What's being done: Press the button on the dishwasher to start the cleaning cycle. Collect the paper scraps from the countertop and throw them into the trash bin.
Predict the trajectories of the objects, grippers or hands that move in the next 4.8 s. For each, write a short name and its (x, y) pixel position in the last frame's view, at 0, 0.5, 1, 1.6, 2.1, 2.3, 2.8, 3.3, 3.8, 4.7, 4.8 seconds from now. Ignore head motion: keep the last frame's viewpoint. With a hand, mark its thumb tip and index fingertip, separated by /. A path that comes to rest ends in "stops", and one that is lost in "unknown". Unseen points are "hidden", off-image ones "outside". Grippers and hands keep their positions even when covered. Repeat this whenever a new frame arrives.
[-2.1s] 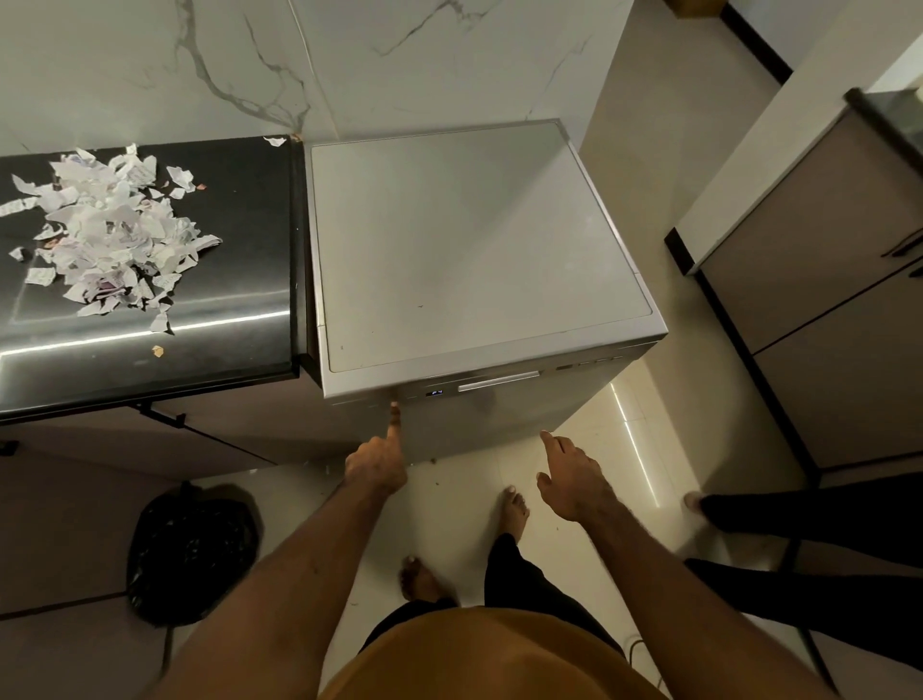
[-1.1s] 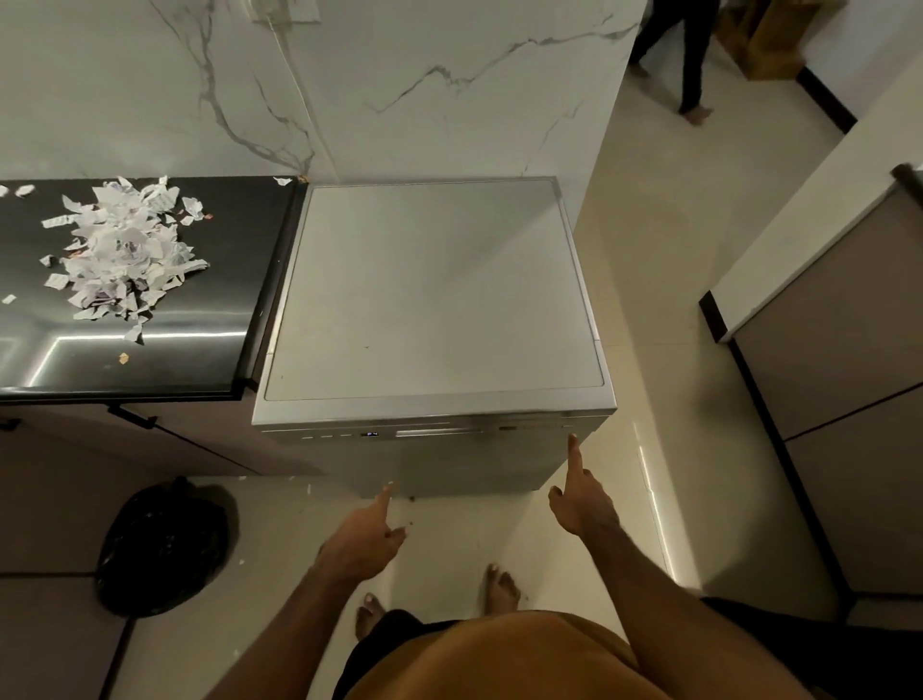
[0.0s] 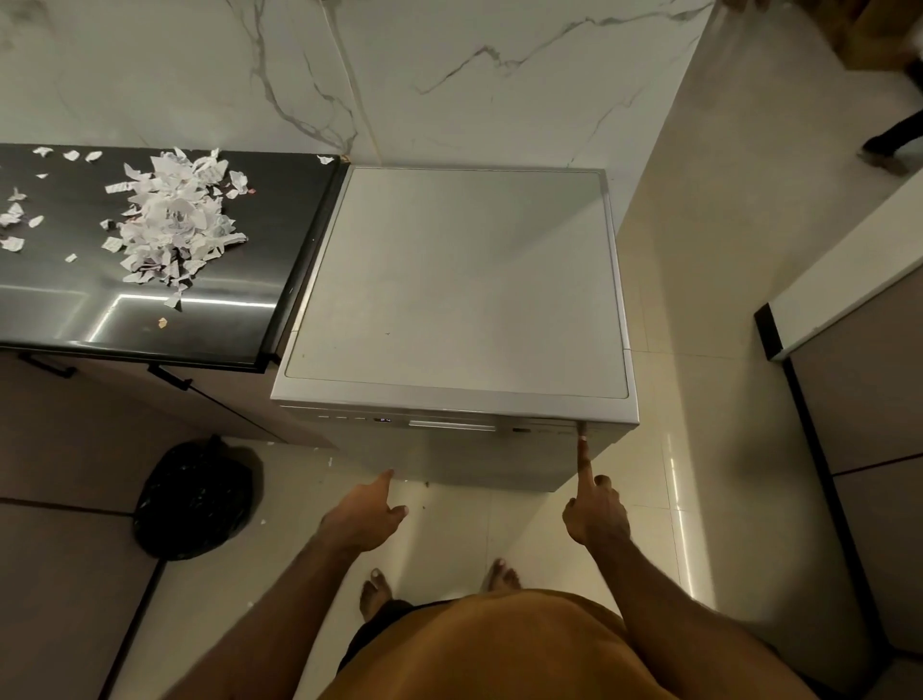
left hand: (406, 506)/(387, 466) (401, 505)/(384, 459) (399, 506)/(379, 456) (380, 514)/(356, 464) (314, 529)/(282, 481) (264, 535)/(229, 486) (114, 576)/(80, 533) (82, 526)/(54, 488) (34, 435)/(7, 404) outside outside
right hand: (571, 505)/(586, 437) (559, 502)/(585, 437) (546, 504)/(556, 441) (512, 502)/(509, 439) (429, 497)/(411, 436) (375, 495)/(361, 438) (241, 501)/(231, 444) (180, 453)/(177, 404) (117, 356)/(125, 322) outside outside

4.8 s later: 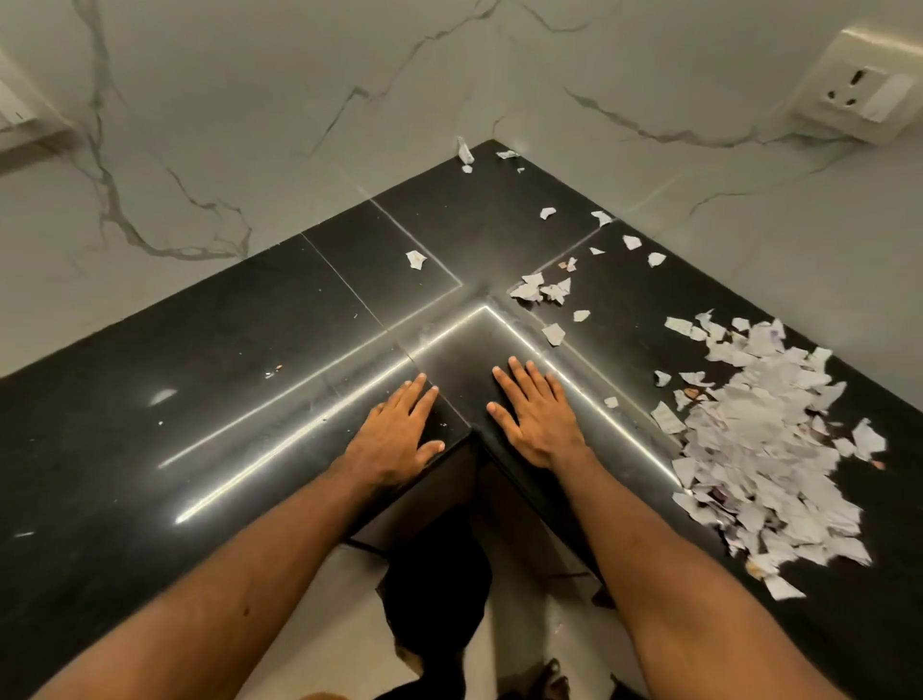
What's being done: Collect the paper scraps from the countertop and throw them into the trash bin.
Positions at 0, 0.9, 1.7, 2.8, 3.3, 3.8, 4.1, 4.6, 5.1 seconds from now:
left hand: (442, 440)/(432, 382) (498, 292)/(497, 268) (473, 278)/(469, 261) (485, 288)/(480, 280) (480, 276)/(472, 277) (501, 196)/(477, 178) (503, 180)/(473, 155) (544, 177)/(526, 161) (570, 181)/(563, 186)
right hand: (495, 402)/(501, 366) (488, 353)/(493, 328) (472, 281)/(485, 261) (583, 323)/(607, 319) (483, 271)/(499, 253) (477, 268)/(494, 252) stops

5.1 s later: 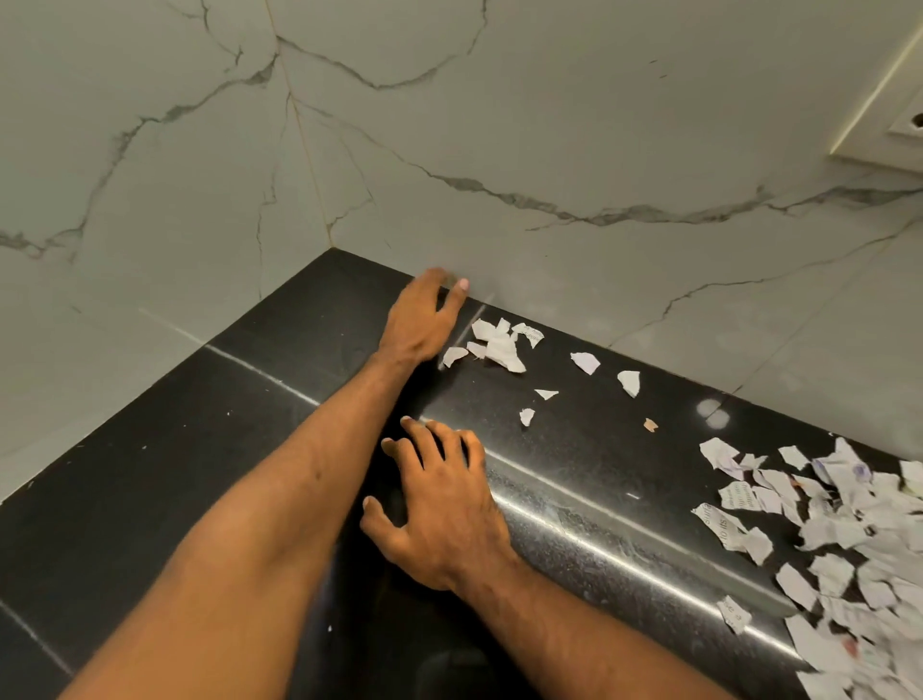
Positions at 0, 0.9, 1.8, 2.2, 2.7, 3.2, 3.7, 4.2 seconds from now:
pile of torn white paper scraps: (851, 556) (851, 556) (851, 556) (851, 556) outside outside outside outside
left hand: (475, 297)/(462, 298) (508, 416)/(472, 417) (676, 515)/(627, 484) (692, 507)/(625, 479) (687, 525)/(636, 474) (774, 570)/(752, 508) (843, 651)/(793, 576) (859, 650)/(791, 555)

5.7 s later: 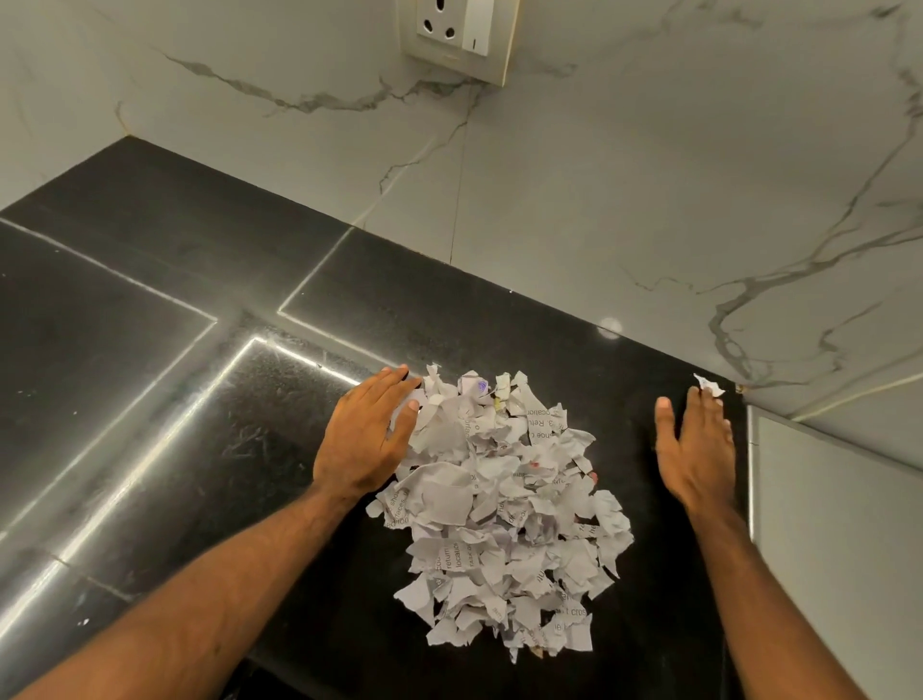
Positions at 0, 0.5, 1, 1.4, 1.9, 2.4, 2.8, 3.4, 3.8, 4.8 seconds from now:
pile of torn white paper scraps: (500, 508) (497, 510) (499, 516) (496, 532) (497, 531) (494, 514) (493, 495) (482, 472) (478, 465) (474, 447)
left hand: (411, 401)/(415, 375) (410, 400)/(415, 375) (404, 395)/(412, 375) (409, 472)/(379, 426) (470, 653)/(441, 499) (459, 637)/(458, 494) (474, 617)/(472, 493) (470, 586)/(473, 546) (468, 557)/(464, 547) (461, 558)/(475, 557)
right hand: (671, 402)/(700, 394) (621, 399)/(622, 376) (639, 493)/(601, 467) (616, 521)/(608, 482) (540, 636)/(583, 537) (540, 654)/(542, 553) (529, 626)/(509, 532) (507, 578)/(483, 541) (515, 567)/(492, 545) (528, 571)/(500, 555)

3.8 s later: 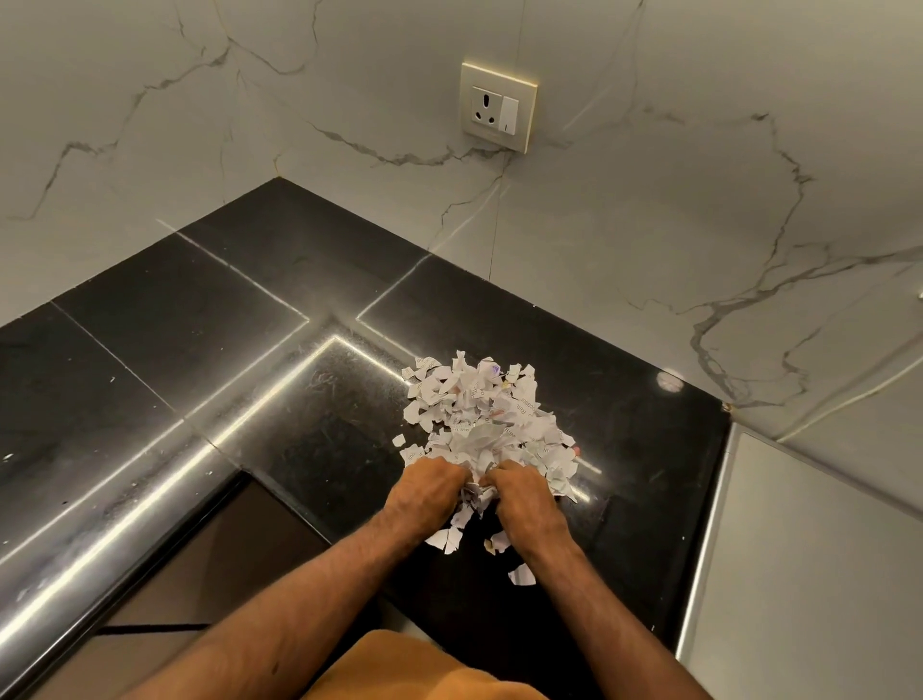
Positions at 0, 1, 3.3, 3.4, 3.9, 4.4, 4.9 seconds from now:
handful of white paper scraps: (476, 491) (485, 438) hidden hidden (331, 638) stops
left hand: (462, 482)/(461, 478) (447, 448)/(456, 453) unknown
right hand: (496, 496)/(482, 479) (490, 466)/(473, 452) unknown

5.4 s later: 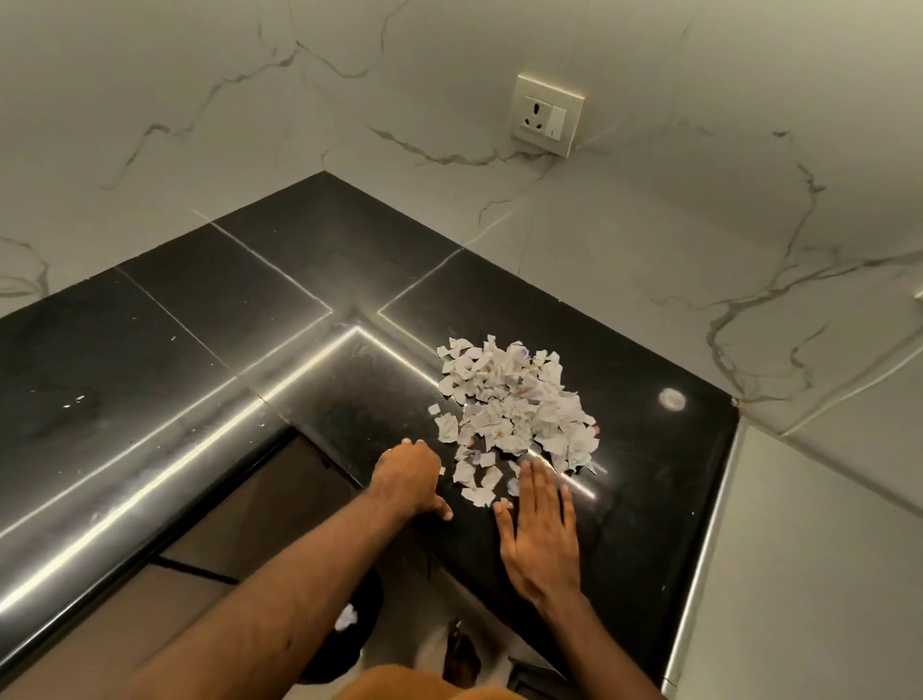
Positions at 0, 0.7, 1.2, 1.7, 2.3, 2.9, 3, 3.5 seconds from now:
pile of torn white paper scraps: (509, 408) (498, 411) (494, 419) (495, 426) (500, 409) (503, 382) stops
left hand: (453, 517)/(422, 463) (452, 515)/(428, 470) (457, 515)/(423, 471) (456, 492)/(435, 413) (455, 482)/(473, 417) (479, 464)/(497, 422) (480, 459)/(497, 426) (487, 450)/(488, 451)
right hand: (502, 504)/(531, 462) (531, 447)/(539, 414) (537, 444)/(536, 416) (541, 482)/(541, 430) (526, 482)/(508, 411) (521, 472)/(499, 418) (518, 474)/(498, 423) (524, 453)/(510, 437)

